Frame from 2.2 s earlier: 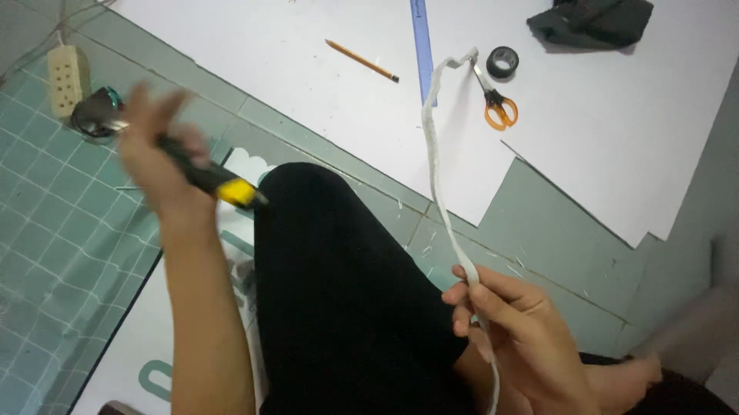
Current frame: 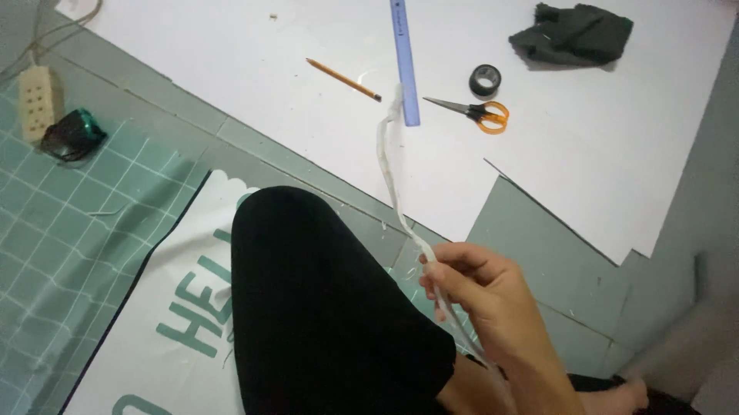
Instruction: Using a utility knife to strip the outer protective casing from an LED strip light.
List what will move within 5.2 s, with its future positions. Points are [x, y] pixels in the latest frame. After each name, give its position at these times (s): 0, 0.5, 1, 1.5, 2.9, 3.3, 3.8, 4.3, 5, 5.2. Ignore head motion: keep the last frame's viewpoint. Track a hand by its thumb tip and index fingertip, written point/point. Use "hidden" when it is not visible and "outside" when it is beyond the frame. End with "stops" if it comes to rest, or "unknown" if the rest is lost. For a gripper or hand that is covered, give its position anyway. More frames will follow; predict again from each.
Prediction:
black and yellow utility knife: hidden hidden [105, 362] [447, 257] [490, 330] [491, 331] [482, 323] [473, 309] [489, 319] [491, 317]
white LED strip light: [426, 251] [516, 246] [519, 262] [506, 277] [523, 271] [528, 278] [529, 283] [529, 275] [538, 275] [542, 275]
right hand: [435, 268]/[423, 263] [526, 267]/[510, 257] [542, 292]/[513, 280] [529, 308]/[498, 303] [568, 322]/[523, 290] [568, 321]/[521, 306] [568, 326]/[522, 311] [570, 340]/[533, 303] [581, 337]/[545, 300] [582, 332]/[552, 330]

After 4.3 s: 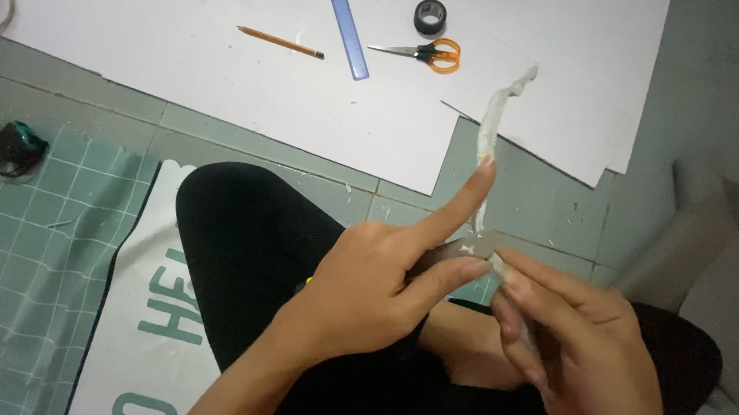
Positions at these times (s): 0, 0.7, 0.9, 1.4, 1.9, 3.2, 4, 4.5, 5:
black and yellow utility knife: [398, 265] [413, 272] [416, 270] [397, 229] [406, 224] [449, 306] [450, 310] [455, 308] [452, 303]
white LED strip light: [479, 225] [486, 223] [490, 223] [481, 227] [471, 226] [499, 246] [509, 251] [516, 256] [509, 255]
left hand: [482, 261]/[491, 163] [500, 269]/[481, 138] [505, 269]/[486, 136] [465, 199]/[433, 102] [458, 168]/[456, 132] [548, 320]/[489, 162] [554, 331]/[520, 164] [561, 326]/[534, 165] [552, 320]/[535, 174]
right hand: [522, 283]/[489, 253] [530, 277]/[498, 247] [533, 273]/[506, 276] [525, 274]/[492, 245] [495, 232]/[451, 235] [527, 249]/[492, 242] [539, 262]/[505, 241] [540, 255]/[507, 245] [535, 256]/[501, 251]

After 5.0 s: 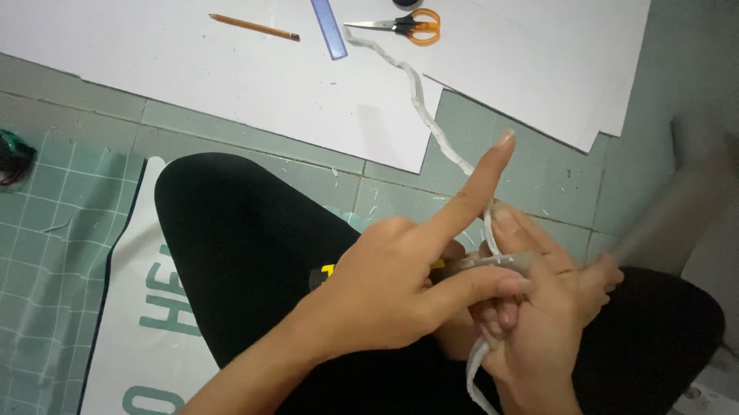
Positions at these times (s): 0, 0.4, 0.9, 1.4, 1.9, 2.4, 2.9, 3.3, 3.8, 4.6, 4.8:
black and yellow utility knife: [423, 271] [420, 272] [425, 271] [428, 272] [430, 270] [426, 270] [427, 267] [426, 263] [429, 261] stops
white LED strip light: [488, 225] [490, 227] [498, 228] [501, 232] [503, 231] [500, 228] stops
left hand: [517, 279]/[500, 136] [526, 286]/[498, 122] [527, 284]/[510, 131] [530, 281]/[514, 146] [526, 280]/[522, 149] [529, 283]/[512, 132] [530, 283]/[527, 139] [520, 278]/[533, 144] [527, 275]/[536, 142] [525, 275]/[535, 139] [523, 276]/[538, 147]
right hand: [513, 224]/[481, 222] [518, 222]/[485, 211] [514, 220]/[484, 224] [515, 216]/[484, 215] [508, 219]/[476, 212] [520, 217]/[483, 205] [528, 223]/[495, 224] [532, 222]/[496, 216] [528, 216]/[494, 208] [526, 218]/[493, 208] [525, 223]/[492, 224]

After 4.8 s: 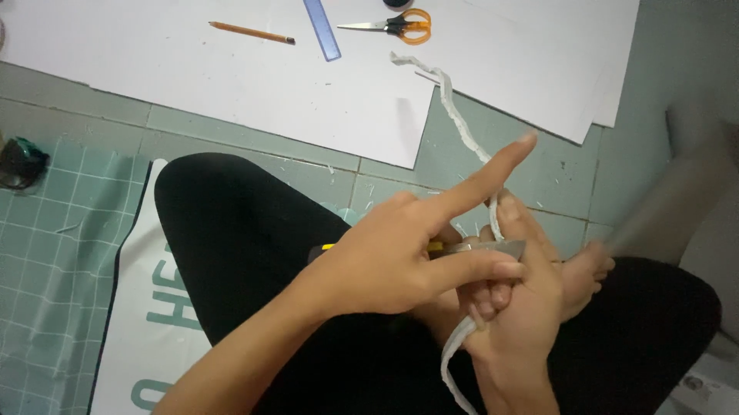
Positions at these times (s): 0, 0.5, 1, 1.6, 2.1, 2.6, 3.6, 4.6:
black and yellow utility knife: [419, 251] [420, 251] [424, 252] [418, 252] [415, 252] [416, 248] [415, 188] [398, 209]
white LED strip light: [494, 219] [494, 218] [500, 221] [491, 222] [491, 221] [493, 219] [493, 204] [462, 206]
left hand: [508, 266]/[524, 140] [509, 258]/[523, 143] [516, 263]/[527, 145] [505, 263]/[519, 149] [504, 268]/[519, 141] [506, 259]/[526, 155] [458, 116]/[464, 79] [441, 141]/[463, 106]
right hand: [518, 217]/[485, 219] [516, 218]/[480, 215] [526, 219]/[499, 211] [509, 218]/[491, 222] [517, 223]/[498, 231] [515, 226]/[498, 237] [521, 207]/[464, 209] [488, 246]/[453, 230]

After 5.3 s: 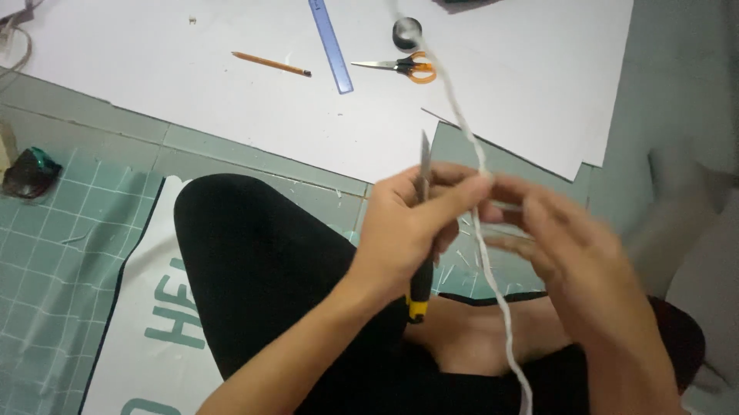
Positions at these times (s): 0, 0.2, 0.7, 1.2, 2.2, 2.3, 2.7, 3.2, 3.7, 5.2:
black and yellow utility knife: [421, 234] [438, 253] [436, 240] [404, 226] [406, 195] [396, 187] [321, 155] [413, 200] [414, 204] [406, 234]
white LED strip light: [478, 231] [506, 202] [510, 204] [504, 211] [482, 208] [498, 207] [518, 213] [492, 214] [459, 216] [476, 204]
left hand: [476, 187]/[479, 186] [500, 219]/[503, 223] [499, 237]/[492, 235] [468, 193]/[464, 171] [458, 179]/[456, 134] [444, 169]/[440, 125] [365, 124]/[365, 94] [484, 173]/[487, 174] [463, 163]/[412, 97] [510, 229]/[419, 74]
right hand: [527, 208]/[495, 189] [518, 166]/[480, 159] [523, 170]/[492, 165] [519, 188]/[499, 177] [492, 206]/[491, 188] [510, 201]/[496, 188] [533, 205]/[499, 196] [515, 215]/[474, 219] [471, 207]/[462, 226] [506, 212]/[464, 192]

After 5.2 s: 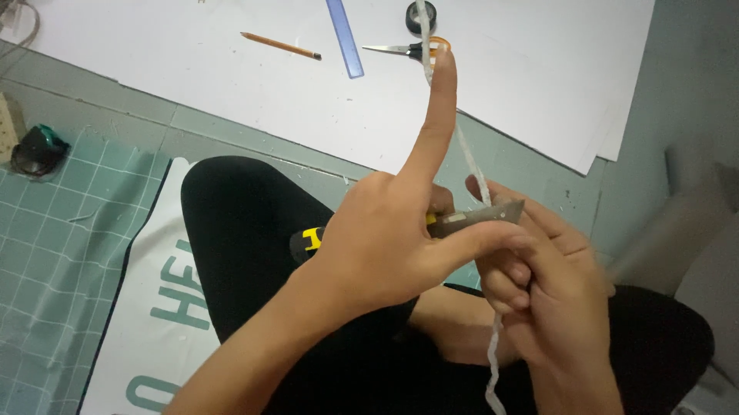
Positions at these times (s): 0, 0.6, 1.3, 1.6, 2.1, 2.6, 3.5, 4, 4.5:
black and yellow utility knife: [411, 228] [417, 231] [423, 233] [420, 232] [423, 236] [419, 239] [419, 232] [420, 210] [418, 192]
white LED strip light: [485, 198] [489, 203] [496, 206] [495, 206] [501, 213] [503, 216] [500, 213] [505, 200] [506, 193]
left hand: [521, 226]/[430, 58] [527, 245]/[466, 57] [527, 244]/[478, 65] [531, 252]/[492, 65] [533, 261]/[499, 68] [535, 275]/[510, 75] [532, 264]/[521, 73] [527, 245]/[529, 68] [525, 219]/[487, 25]
right hand: [516, 208]/[473, 185] [514, 218]/[482, 189] [514, 232]/[493, 193] [517, 235]/[489, 201] [519, 233]/[493, 199] [523, 241]/[502, 205] [512, 245]/[501, 201] [525, 243]/[503, 226] [534, 255]/[511, 223]

